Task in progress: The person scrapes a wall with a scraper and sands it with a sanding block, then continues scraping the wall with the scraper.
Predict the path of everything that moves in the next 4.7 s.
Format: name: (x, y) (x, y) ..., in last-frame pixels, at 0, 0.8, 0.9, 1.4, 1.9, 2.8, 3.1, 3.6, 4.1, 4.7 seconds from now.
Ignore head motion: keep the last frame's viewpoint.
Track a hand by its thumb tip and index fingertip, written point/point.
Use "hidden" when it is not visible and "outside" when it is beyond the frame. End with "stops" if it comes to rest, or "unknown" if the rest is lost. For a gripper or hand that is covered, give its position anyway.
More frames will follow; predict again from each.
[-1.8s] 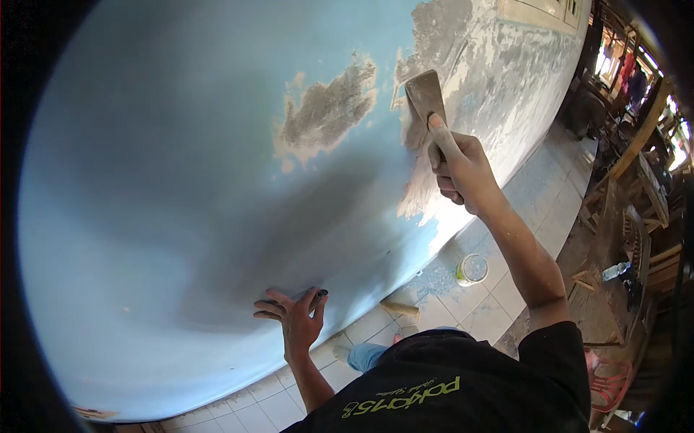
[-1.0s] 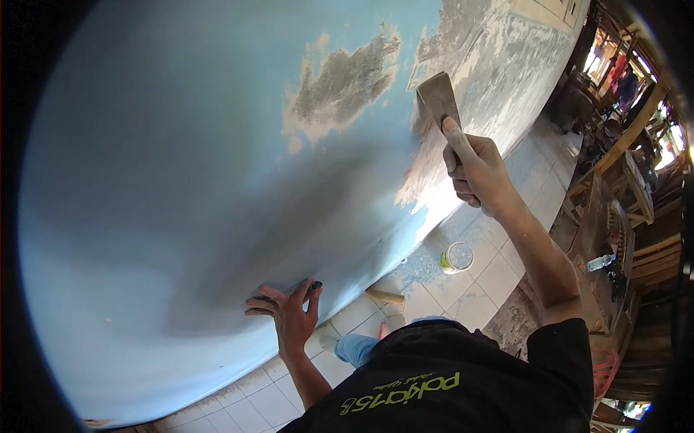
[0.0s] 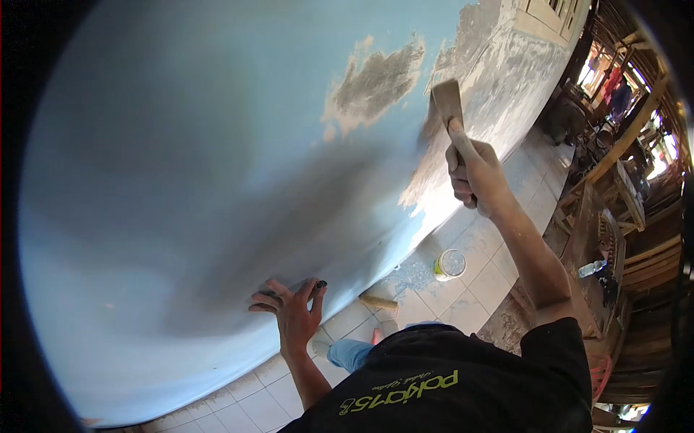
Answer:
metal paint scraper: (452, 117) (455, 107) (450, 117) (454, 108) (445, 161) (464, 217) (475, 139) (485, 77) (478, 103) (479, 102)
small dark sanding block: (319, 286) (320, 291) (321, 292) (319, 291) (317, 292) (366, 286) (348, 314) (327, 332) (320, 325) (304, 319)
left hand: (321, 292)/(318, 286) (323, 297)/(315, 289) (322, 296)/(315, 288) (323, 298)/(313, 288) (321, 296)/(312, 290) (374, 287)/(368, 277) (355, 315)/(348, 307) (332, 335)/(322, 326) (326, 328)/(316, 317) (310, 319)/(303, 310)
right hand: (452, 121)/(459, 164) (457, 116)/(460, 162) (451, 118)/(454, 162) (455, 119)/(458, 164) (447, 165)/(446, 202) (465, 231)/(464, 219) (485, 173)/(487, 151) (495, 122)/(490, 97) (490, 135)/(483, 114) (493, 135)/(485, 108)

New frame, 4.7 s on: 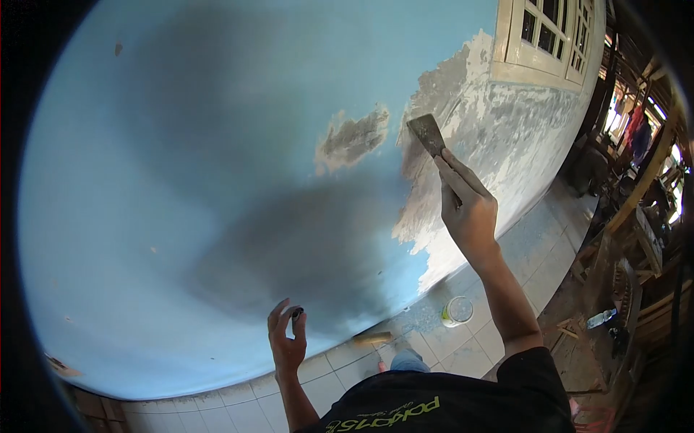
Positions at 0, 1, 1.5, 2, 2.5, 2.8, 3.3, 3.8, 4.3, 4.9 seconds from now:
metal paint scraper: (436, 148) (432, 126) (434, 121) (431, 131) (438, 114) (439, 115) (449, 107) (453, 94) (459, 88) (463, 100)
small dark sanding block: (297, 314) (280, 300) (281, 299) (279, 306) (282, 303) (284, 304) (288, 304) stops
left hand: (302, 315)/(298, 307) (287, 304)/(283, 299) (287, 303)/(282, 300) (285, 308)/(280, 303) (289, 308)/(283, 303) (289, 308)/(284, 303) (296, 309)/(291, 305) stops
right hand: (450, 174)/(439, 153) (446, 160)/(437, 138) (448, 151)/(439, 130) (444, 156)/(435, 136) (452, 139)/(444, 122) (453, 135)/(446, 118) (462, 135)/(456, 118) (468, 125)/(462, 107) (472, 115)/(466, 100) (477, 128)/(472, 112)

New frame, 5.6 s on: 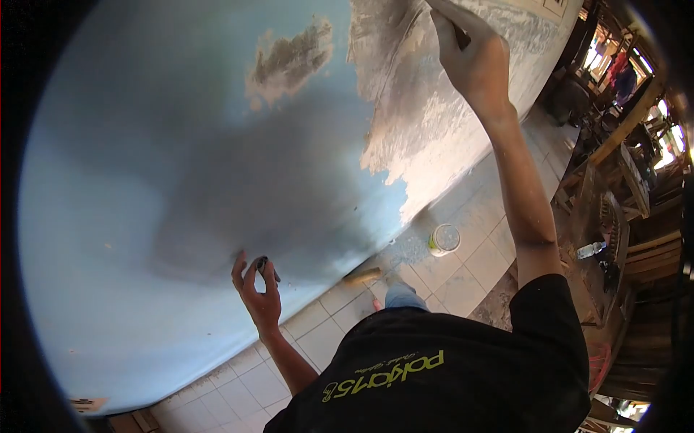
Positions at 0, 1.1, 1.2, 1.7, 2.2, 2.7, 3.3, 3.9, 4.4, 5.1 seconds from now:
metal paint scraper: hidden outside outside outside outside (392, 16) (395, 1) (397, 1) outside outside
small dark sanding block: (264, 265) (265, 267) (265, 267) (253, 270) stops
left hand: (268, 267)/(263, 262) (271, 266)/(266, 264) (271, 266)/(266, 263) (259, 271)/(256, 267) (247, 266)/(244, 261) (253, 267)/(251, 264) stops
right hand: (441, 9)/outside (441, 24)/(439, 2) (450, 24)/(441, 6) (439, 25)/(433, 5) (432, 23)/(425, 2) (418, 55)/(404, 29) (417, 42)/(402, 20) (418, 34)/(406, 14) (420, 26)/(409, 5) (426, 31)/(416, 11)

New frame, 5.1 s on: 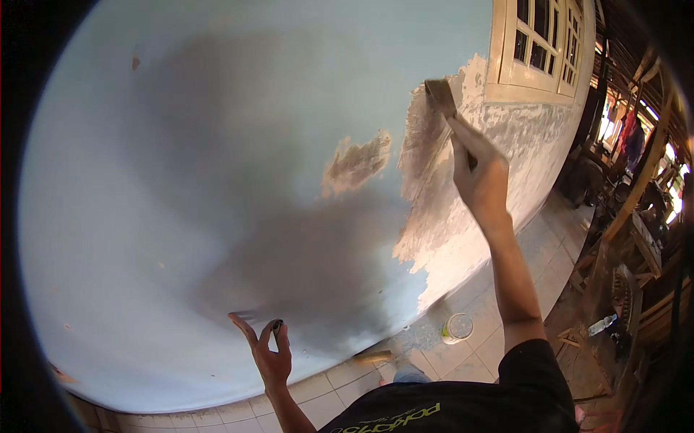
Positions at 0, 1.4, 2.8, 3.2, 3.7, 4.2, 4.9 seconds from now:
metal paint scraper: (448, 111) (473, 168) (481, 275) (479, 276) (481, 277) (484, 276) (496, 272)
small dark sanding block: (276, 327) (333, 290) (438, 98) (434, 105) (423, 132) (425, 194) (425, 248)
left hand: (283, 327)/(279, 324) (341, 292)/(331, 282) (450, 116)/(456, 108) (447, 121)/(452, 110) (439, 145)/(442, 138) (444, 163)/(447, 158) (439, 256)/(436, 251)
right hand: (458, 146)/(452, 128) (480, 191)/(478, 174) (484, 280)/(479, 270) (482, 280)/(478, 270) (486, 284)/(482, 274) (489, 283)/(485, 274) (498, 277)/(495, 268)

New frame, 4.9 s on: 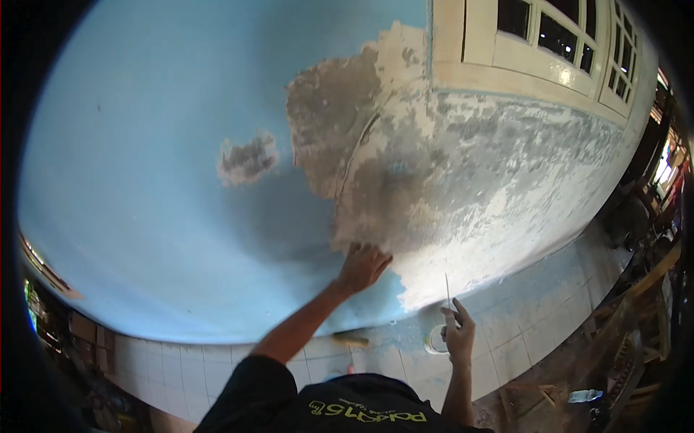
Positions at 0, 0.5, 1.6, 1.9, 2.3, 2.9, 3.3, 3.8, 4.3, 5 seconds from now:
metal paint scraper: (450, 302) (388, 123) (366, 80) (369, 79) (380, 100) (388, 87) (387, 76) (394, 69) (391, 62) (400, 55)
small dark sanding block: (374, 250) (284, 265) (282, 275) stops
left hand: (387, 264)/(387, 257) (291, 263)/(286, 258) (289, 274)/(284, 271) stops
right hand: (448, 309)/(453, 297) (402, 163)/(395, 131) (386, 127)/(370, 90) (389, 126)/(373, 89) (396, 142)/(383, 108) (404, 133)/(391, 101) (407, 121)/(392, 89) (414, 121)/(399, 85) (408, 107)/(394, 73) (417, 104)/(404, 64)

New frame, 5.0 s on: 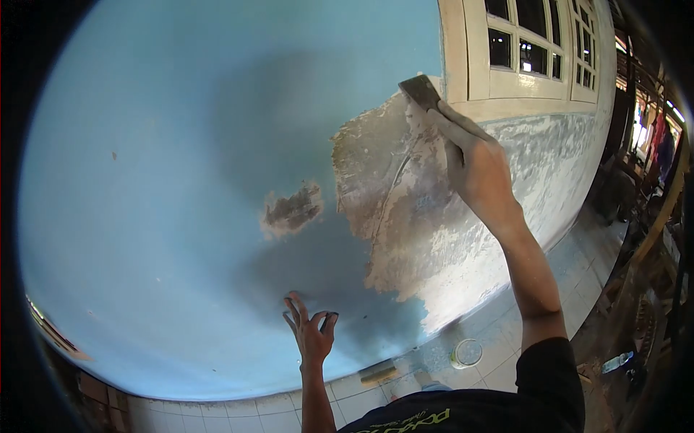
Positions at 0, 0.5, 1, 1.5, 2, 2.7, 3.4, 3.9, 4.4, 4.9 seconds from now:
metal paint scraper: (430, 104) (427, 123) (411, 97) (402, 135) (401, 131) (399, 135) (396, 126) (385, 132) (369, 118) (391, 195)
right hand: (448, 146)/(436, 113) (445, 157)/(432, 132) (433, 148)/(416, 116) (426, 178)/(408, 147) (424, 178)/(408, 146) (424, 184)/(404, 148) (424, 165)/(400, 134) (409, 173)/(388, 148) (396, 154)/(376, 124) (408, 225)/(393, 203)

